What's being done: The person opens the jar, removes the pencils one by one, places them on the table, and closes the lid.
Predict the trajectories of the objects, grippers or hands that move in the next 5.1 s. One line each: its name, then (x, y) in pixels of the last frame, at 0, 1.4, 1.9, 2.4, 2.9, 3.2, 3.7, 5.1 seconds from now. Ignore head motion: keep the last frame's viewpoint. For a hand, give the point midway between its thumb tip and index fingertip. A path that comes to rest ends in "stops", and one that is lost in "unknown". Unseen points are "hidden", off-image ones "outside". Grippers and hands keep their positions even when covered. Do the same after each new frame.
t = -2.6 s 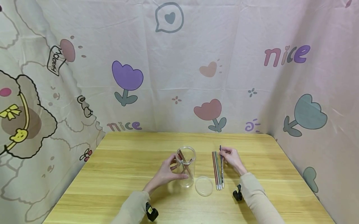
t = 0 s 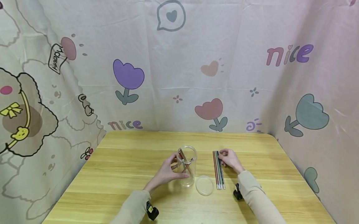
right hand: (215, 156) (204, 145) (194, 150) (189, 155) (187, 157) (187, 158) (187, 157) (179, 156)

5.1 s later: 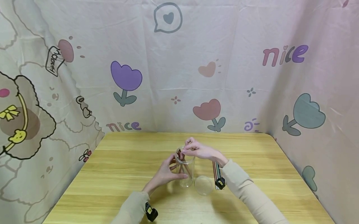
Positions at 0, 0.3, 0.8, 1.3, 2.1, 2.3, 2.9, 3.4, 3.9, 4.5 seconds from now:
red pencil: (184, 163) (184, 162) (189, 158) (193, 153) (196, 149) (198, 146) (204, 135) (211, 132) (219, 130) (225, 139)
right hand: (178, 156) (176, 155) (180, 146) (188, 134) (198, 127) (203, 126) (210, 121) (218, 119) (225, 119) (224, 124)

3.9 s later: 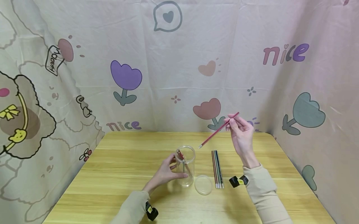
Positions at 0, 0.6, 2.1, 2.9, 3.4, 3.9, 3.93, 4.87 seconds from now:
red pencil: (219, 129) (226, 139) (224, 158) (224, 164) (223, 165) stops
right hand: (225, 118) (224, 123) (218, 142) (218, 148) (217, 152) (216, 154) stops

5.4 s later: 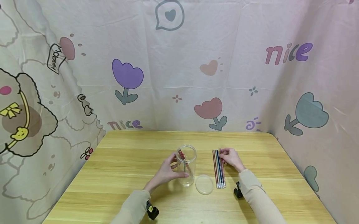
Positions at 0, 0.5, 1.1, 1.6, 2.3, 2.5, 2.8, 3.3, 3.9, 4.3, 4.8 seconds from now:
right hand: (215, 156) (216, 155) (216, 154) (218, 151) (207, 142) (204, 141) (199, 141) (191, 146) (185, 151) (183, 153) (180, 158)

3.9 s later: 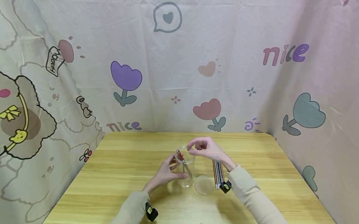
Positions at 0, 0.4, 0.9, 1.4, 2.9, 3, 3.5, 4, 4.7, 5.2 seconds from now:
teal pencil: (183, 169) (183, 169) (183, 169) (183, 169) (182, 162) (183, 160) (190, 155) (193, 153) (197, 148) (206, 144)
right hand: (184, 152) (182, 154) (179, 159) (177, 162) (176, 150) (177, 149) (185, 140) (188, 137) (203, 134) (219, 132)

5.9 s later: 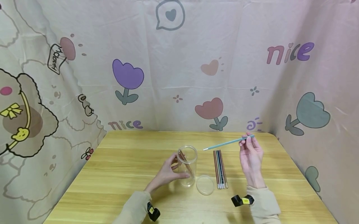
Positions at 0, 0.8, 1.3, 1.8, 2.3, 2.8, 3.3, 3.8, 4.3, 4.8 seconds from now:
teal pencil: (229, 142) (233, 160) (232, 162) (230, 164) (229, 165) (227, 166) (227, 167) stops
right hand: (244, 135) (238, 142) (232, 144) (226, 145) (224, 147) (221, 150) (221, 152) (220, 153) stops

